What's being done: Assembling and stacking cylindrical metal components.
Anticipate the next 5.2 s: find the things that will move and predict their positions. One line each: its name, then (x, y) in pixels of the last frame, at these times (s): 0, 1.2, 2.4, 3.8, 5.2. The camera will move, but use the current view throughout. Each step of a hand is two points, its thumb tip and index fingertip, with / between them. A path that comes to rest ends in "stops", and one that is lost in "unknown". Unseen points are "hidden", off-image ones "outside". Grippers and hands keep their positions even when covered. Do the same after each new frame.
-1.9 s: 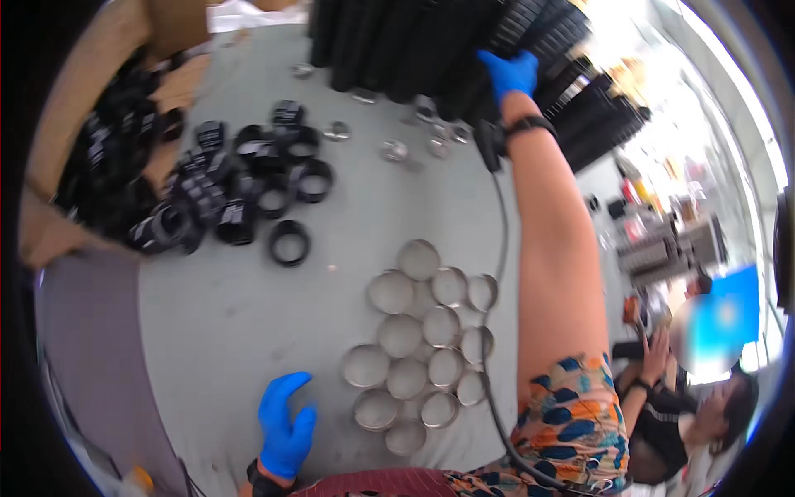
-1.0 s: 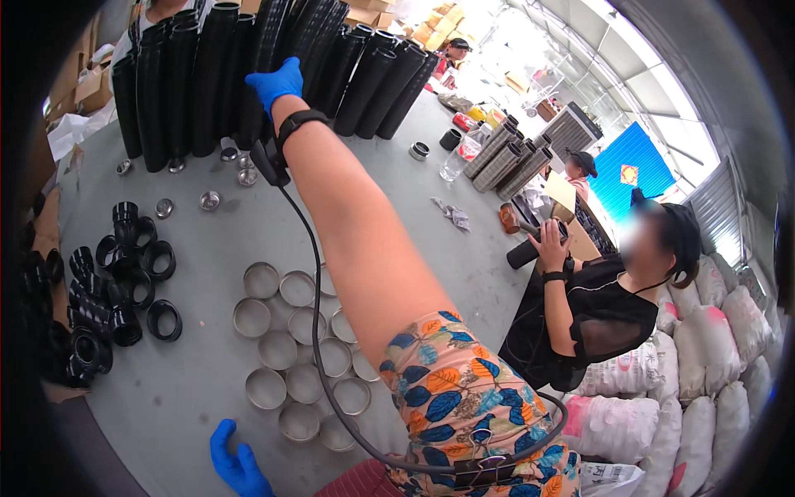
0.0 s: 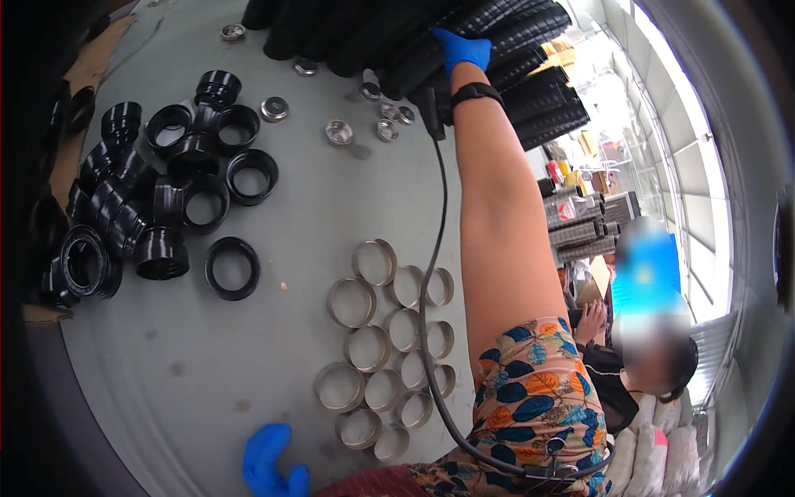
stack of black lids: (478, 22) (473, 36) outside outside outside
steel ring: (390, 442) (390, 442) (390, 442) (395, 420) outside
black lid with steel strainer: hidden hidden (676, 466) outside outside
left hand: (302, 463)/(281, 431) (295, 467)/(273, 431) outside outside outside
right hand: (433, 30)/(476, 43) (443, 16)/(480, 31) (425, 493)/(445, 437) (382, 425)/(388, 400) outside

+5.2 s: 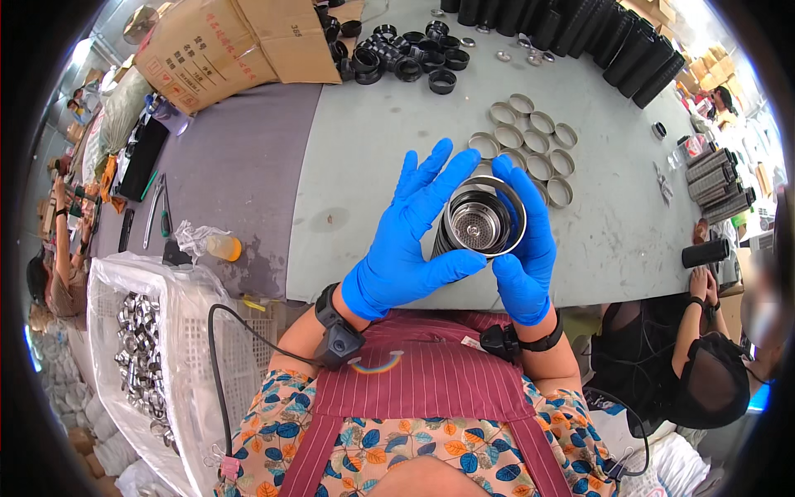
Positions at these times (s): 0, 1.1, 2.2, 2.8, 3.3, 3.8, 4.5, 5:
stack of black lids: (462, 234) (456, 244) (456, 255) stops
steel ring: (484, 216) (476, 229) (522, 145) (432, 192) stops
steel ring: (483, 176) (483, 176) (483, 176) (483, 176) (478, 166) (553, 204) (474, 240) (469, 242)
black lid with steel strainer: (477, 222) (477, 230) (536, 133) (432, 185) stops
left hand: (482, 266)/(472, 161) (478, 277)/(468, 179) (481, 297)/(458, 196) (476, 301)/(466, 214) (480, 288)/(462, 198) (445, 289)/(424, 159) (474, 287)/(468, 179) (472, 285)/(466, 184)
right hand: (495, 261)/(513, 168) (485, 267)/(499, 185) (522, 157)/(519, 117) (485, 195)/(463, 169) (480, 177)/(471, 172) (530, 242)/(566, 151) (473, 286)/(499, 187) (472, 281)/(493, 191)

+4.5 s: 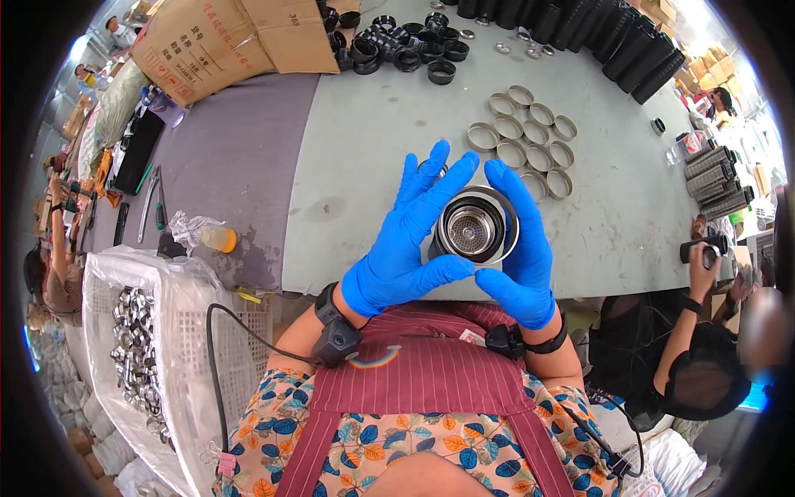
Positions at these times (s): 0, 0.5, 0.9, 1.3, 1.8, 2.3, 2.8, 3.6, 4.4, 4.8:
steel ring: (477, 226) (470, 227) (470, 229) (461, 228) (468, 244) (476, 234) (484, 225) (428, 177) stops
steel ring: (533, 185) (533, 185) (533, 185) (533, 185) (533, 185) (533, 185) (533, 185) (533, 185) (524, 181) (511, 216)
black lid with steel strainer: (472, 229) (472, 228) (473, 231) (468, 232) (471, 241) (474, 231) (505, 215) (430, 171) stops
left hand: (477, 275)/(471, 165) (474, 274)/(468, 171) (474, 272)/(467, 174) (474, 275)/(472, 194) (464, 303)/(457, 240) (490, 275)/(467, 244) (486, 284)/(439, 169) (482, 290)/(472, 205) (475, 281)/(461, 203) (465, 280)/(436, 154)
right hand: (475, 274)/(502, 174) (474, 269)/(495, 178) (478, 270)/(493, 182) (471, 272)/(482, 192) (469, 274)/(482, 199) (469, 266)/(487, 186) (502, 232)/(508, 162) (519, 202)/(524, 163) (528, 189)/(520, 165) (494, 263)/(543, 167)

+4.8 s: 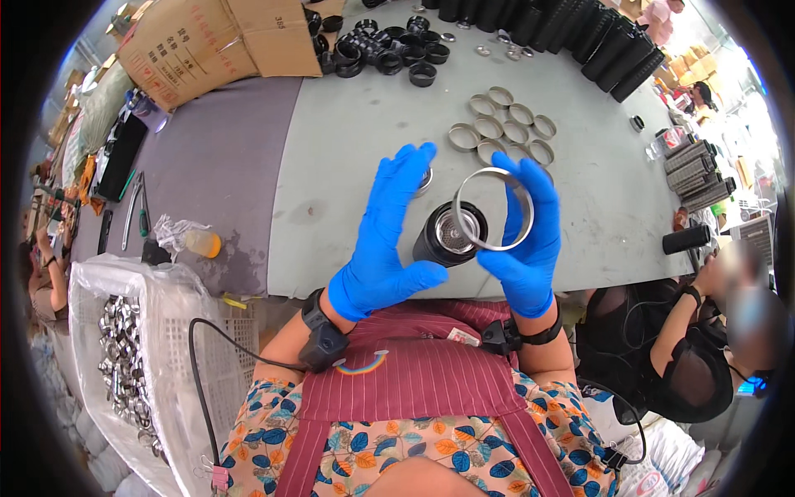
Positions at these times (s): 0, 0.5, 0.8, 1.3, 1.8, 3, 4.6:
steel ring: (493, 209) (459, 229) (456, 231) (453, 233) (454, 235) (449, 241) (411, 170)
steel ring: (463, 137) (463, 137) (463, 137) (463, 137) (463, 137) (463, 137) (509, 175)
black lid with steel strainer: (457, 230) (456, 229) (456, 231) (456, 233) (455, 237) (452, 241) (411, 165)
left hand: (451, 274)/(418, 151) (458, 274)/(447, 173) unknown
right hand: (478, 257)/(522, 161) (452, 268)/(478, 184) unknown

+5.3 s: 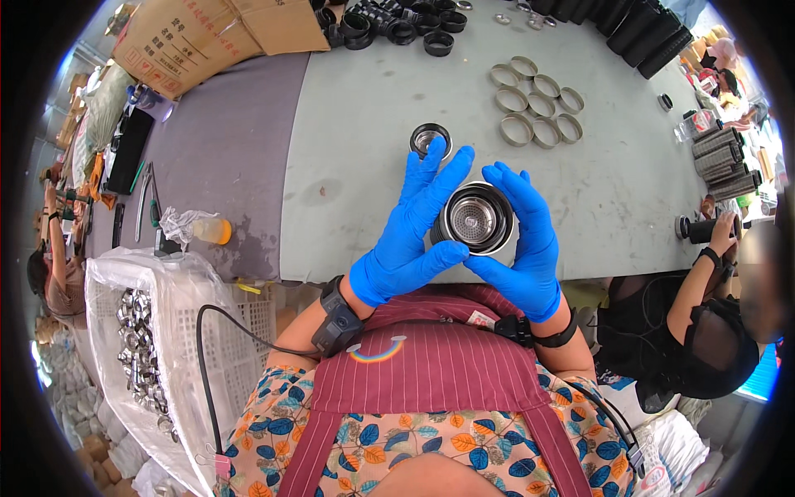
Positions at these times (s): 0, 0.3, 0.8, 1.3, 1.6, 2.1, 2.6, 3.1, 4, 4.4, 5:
stack of black lids: (462, 227) (461, 228) (459, 229) (458, 231) (460, 233) (465, 234) (470, 232) (475, 238) (474, 238) (468, 238) (458, 241)
steel ring: (477, 219) (476, 220) (475, 222) (469, 226) (472, 228) (474, 225) (477, 225) (486, 231) (480, 231) (476, 230) (470, 233)
black lid with steel strainer: (475, 219) (475, 219) (475, 220) (469, 226) (472, 227) (474, 225) (477, 225) (488, 230) (479, 229) (475, 229) (473, 233)

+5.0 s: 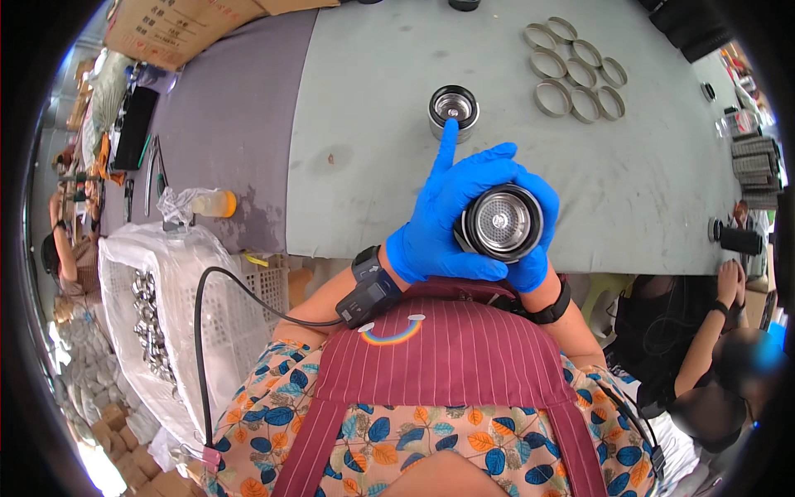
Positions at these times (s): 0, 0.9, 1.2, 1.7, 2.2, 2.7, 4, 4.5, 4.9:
stack of black lids: (484, 230) (494, 221) (489, 230) (470, 231) (483, 230) (501, 231) (488, 227) stops
steel ring: (499, 224) (513, 218) (517, 233) (505, 243) (509, 233) (494, 110) (457, 107) stops
steel ring: (553, 99) (553, 99) (553, 99) (553, 99) (553, 99) (553, 99) (553, 99) (557, 192) (517, 221)
black lid with steel strainer: (503, 222) (528, 214) (531, 231) (515, 246) (524, 234) (506, 105) (456, 102) stops
left hand: (503, 274)/(512, 168) (415, 170)/(479, 124) (418, 156)/(472, 122) (415, 151)/(479, 122) (495, 276)/(512, 170) (512, 278)/(522, 190) unknown
right hand: (512, 251)/(507, 176) (538, 224)/(556, 194) (575, 232)/(559, 185) (596, 251)/(593, 169) (557, 297)/(586, 175) (497, 132)/(504, 77) (562, 104)/(532, 83) (543, 239)/(604, 146) (511, 267)/(568, 174)

